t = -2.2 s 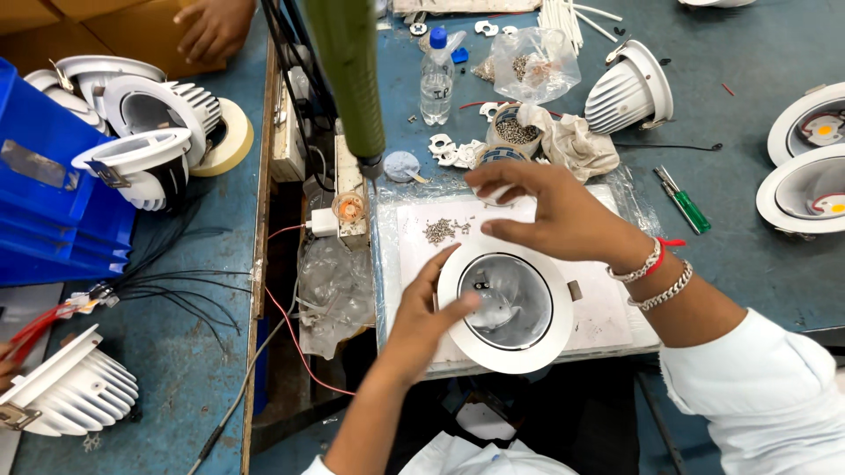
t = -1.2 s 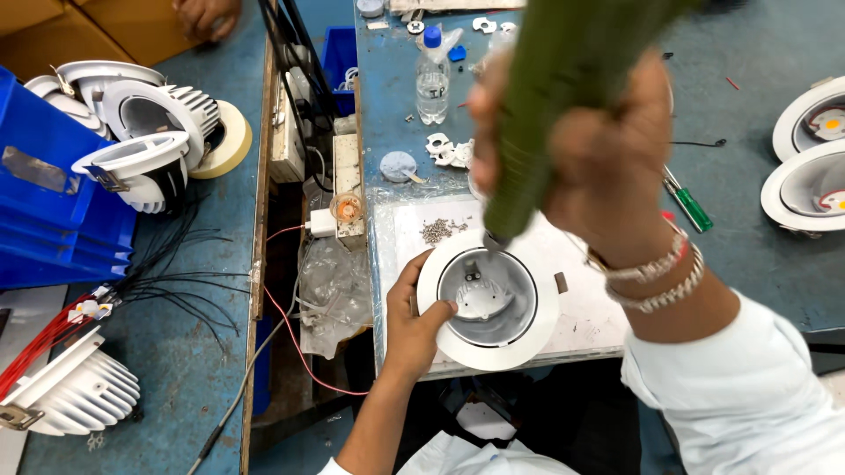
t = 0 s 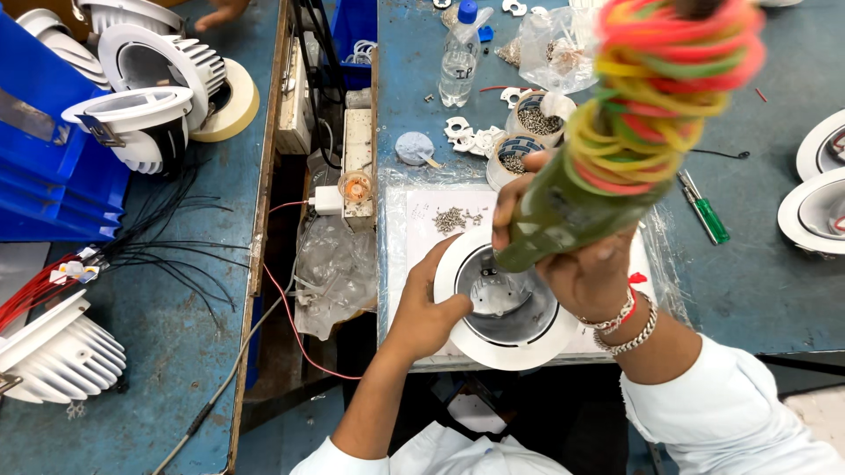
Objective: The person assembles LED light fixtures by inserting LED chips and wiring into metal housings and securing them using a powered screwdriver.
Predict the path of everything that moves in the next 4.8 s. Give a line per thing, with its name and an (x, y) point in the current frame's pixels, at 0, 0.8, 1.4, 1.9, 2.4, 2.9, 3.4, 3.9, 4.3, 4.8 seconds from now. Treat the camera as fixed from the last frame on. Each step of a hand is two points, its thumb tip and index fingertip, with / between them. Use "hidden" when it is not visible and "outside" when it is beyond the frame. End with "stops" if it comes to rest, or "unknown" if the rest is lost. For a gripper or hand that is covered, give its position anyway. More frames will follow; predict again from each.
green powered screwdriver: (594, 185) (603, 183) (594, 198) (619, 195) (630, 214) (632, 213) (654, 219) (635, 235) (645, 222) (636, 223)
left hand: (464, 301)/(471, 238) (468, 301)/(473, 237) (475, 304)/(465, 231) (478, 273)/(489, 256) (478, 261)/(481, 262) (480, 264)/(481, 265) (478, 264)/(483, 263) (479, 263)/(483, 261) (483, 272)/(484, 267) (488, 268)/(488, 267)
right hand: (608, 247)/(535, 164) (632, 245)/(550, 154) (627, 255)/(541, 158) (660, 264)/(571, 153) (674, 271)/(589, 168) (675, 272)/(589, 171) (696, 277)/(609, 178) (676, 291)/(602, 189) (697, 279)/(607, 177) (688, 285)/(602, 179)

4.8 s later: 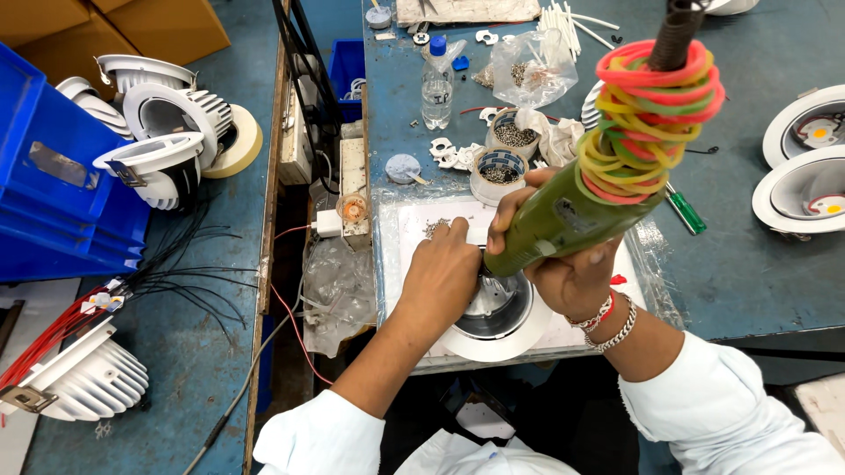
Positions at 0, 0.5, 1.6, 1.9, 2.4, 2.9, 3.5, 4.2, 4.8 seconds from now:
green powered screwdriver: (574, 211) (574, 208) (594, 215) (599, 225) (597, 229) (594, 218) (445, 42) stops
small black wire clamp: hidden hidden hidden hidden hidden hidden hidden (524, 273) (558, 271)
left hand: (466, 270)/(466, 269) (465, 275)/(467, 268) (463, 275)/(463, 272) (461, 275)/(463, 271) (458, 272)/(463, 269) (462, 287)/(463, 271) (472, 291)/(470, 280) (510, 290)/(506, 278) (455, 291)/(442, 254)
right hand: (605, 255)/(537, 175) (601, 254)/(536, 169) (617, 260)/(550, 178) (620, 268)/(554, 187) (613, 270)/(550, 190) (611, 256)/(544, 183) (512, 252)/(510, 221) (516, 283)/(505, 279) (562, 280)/(560, 273)

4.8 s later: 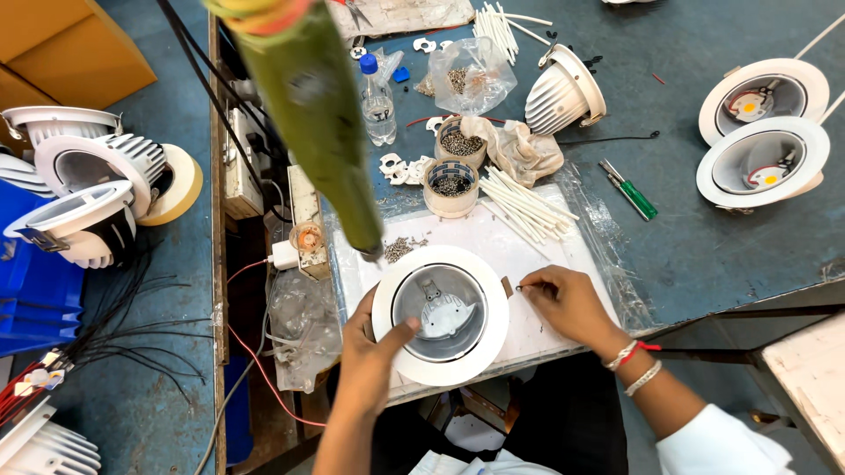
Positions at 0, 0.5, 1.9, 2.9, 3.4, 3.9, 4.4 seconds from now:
LED chip with red and black wires: hidden hidden (574, 396) (519, 415) (518, 415) (518, 418) (477, 371)
crumpled beige rag: (519, 149) (519, 149) (519, 149) (515, 123) (455, 160) (446, 154) (445, 170)
left hand: (416, 323)/(400, 284) (406, 325)/(392, 282) (555, 392)/(558, 363) (515, 425)/(493, 413) (513, 424)/(493, 409) (513, 433)/(493, 411) (460, 393)/(458, 376)
right hand: (527, 291)/(525, 283) (562, 219)/(562, 210) (656, 360)/(642, 354) (544, 106)/(541, 112) (471, 150)/(473, 132) (454, 181)/(453, 181) (476, 241)/(475, 242)

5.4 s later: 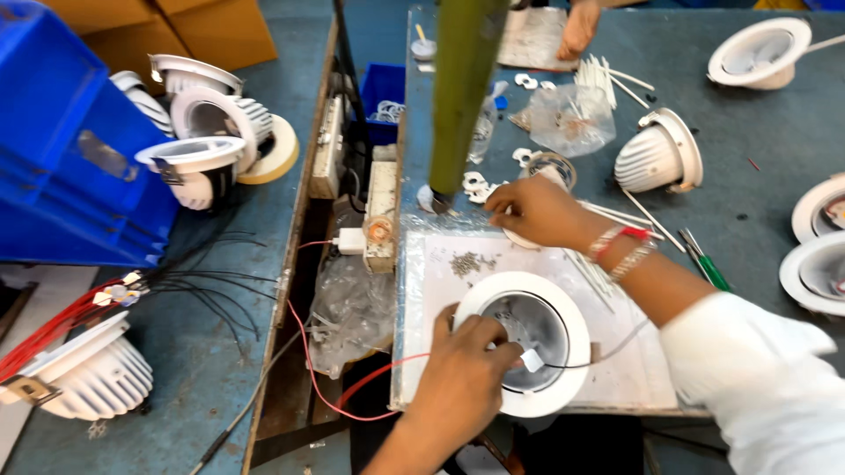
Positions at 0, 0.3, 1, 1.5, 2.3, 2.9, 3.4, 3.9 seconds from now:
small paste applicator stick: (486, 211) (475, 210) (455, 208) (443, 206) (564, 260) (537, 347) (535, 357) (551, 348)
left hand: (495, 368)/(518, 361) (509, 368)/(517, 360) (509, 376)/(519, 367) (516, 369)/(520, 363) (495, 373)/(509, 363) (496, 363)/(506, 354) stops
right hand: (493, 221)/(489, 208) (455, 225)/(450, 214) (452, 205)/(451, 205) (453, 204)/(454, 206) (591, 250)/(578, 250) (561, 353)/(556, 344) (546, 378)/(549, 368) (566, 371)/(573, 364)

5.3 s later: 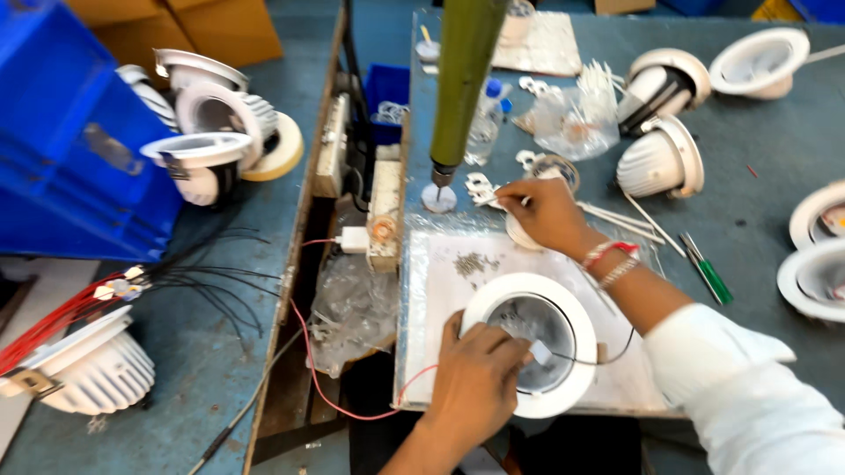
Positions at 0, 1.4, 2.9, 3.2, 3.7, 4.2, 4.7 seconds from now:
LED chip with red and black wires: (540, 352) (518, 336) (513, 335) (514, 339) (511, 334) (514, 340) (519, 339)
small paste applicator stick: (495, 195) (454, 206) stops
white plastic chip holder: hidden hidden hidden hidden (497, 182) (590, 265) (564, 267)
white plastic chip holder: hidden hidden hidden hidden hidden (596, 285) (612, 305)
left hand: (517, 365)/(528, 350) (526, 399)/(504, 353) (544, 422)/(512, 326) (548, 425)/(510, 326) (549, 421)/(512, 323) (543, 425)/(510, 325) (546, 420)/(505, 324)
right hand: (504, 200)/(500, 192) (544, 330)/(545, 321) (520, 208)/(513, 186) (482, 188)/(475, 176) (504, 189)/(490, 175) (584, 287)/(578, 274) (609, 313)/(604, 285)

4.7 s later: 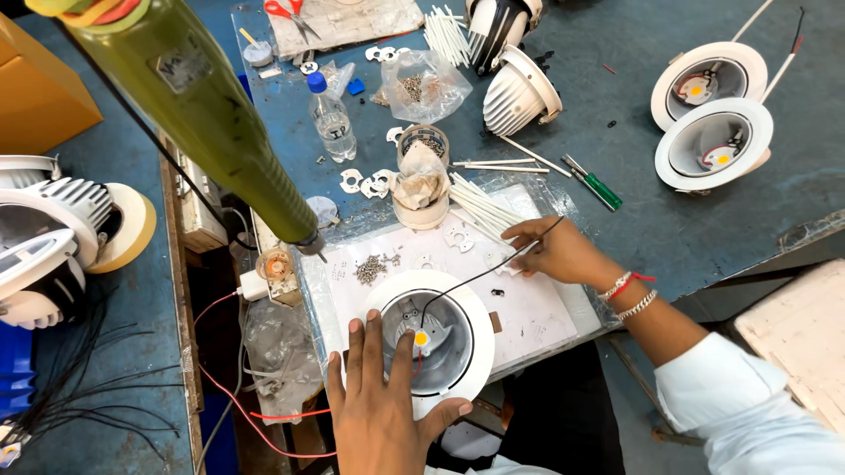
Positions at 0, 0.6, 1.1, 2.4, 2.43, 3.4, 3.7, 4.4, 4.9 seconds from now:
white plastic chip holder: (523, 245) (540, 288) (594, 235) hidden hidden (418, 336) stops
left hand: (469, 408)/(404, 330) (468, 406)/(399, 329) (472, 402)/(388, 313) (468, 402)/(381, 306) (468, 402)/(382, 306) (450, 419)/(416, 366) (452, 430)/(417, 378) (458, 423)/(420, 352) (462, 442)/(432, 349)
right hand: (515, 266)/(504, 239) (549, 304)/(558, 276) (601, 262)/(592, 215) (415, 331)/(373, 313) (414, 331)/(372, 313) (418, 342)/(418, 333) (419, 337)/(411, 330) (439, 338)/(407, 324) (560, 246)/(558, 230)

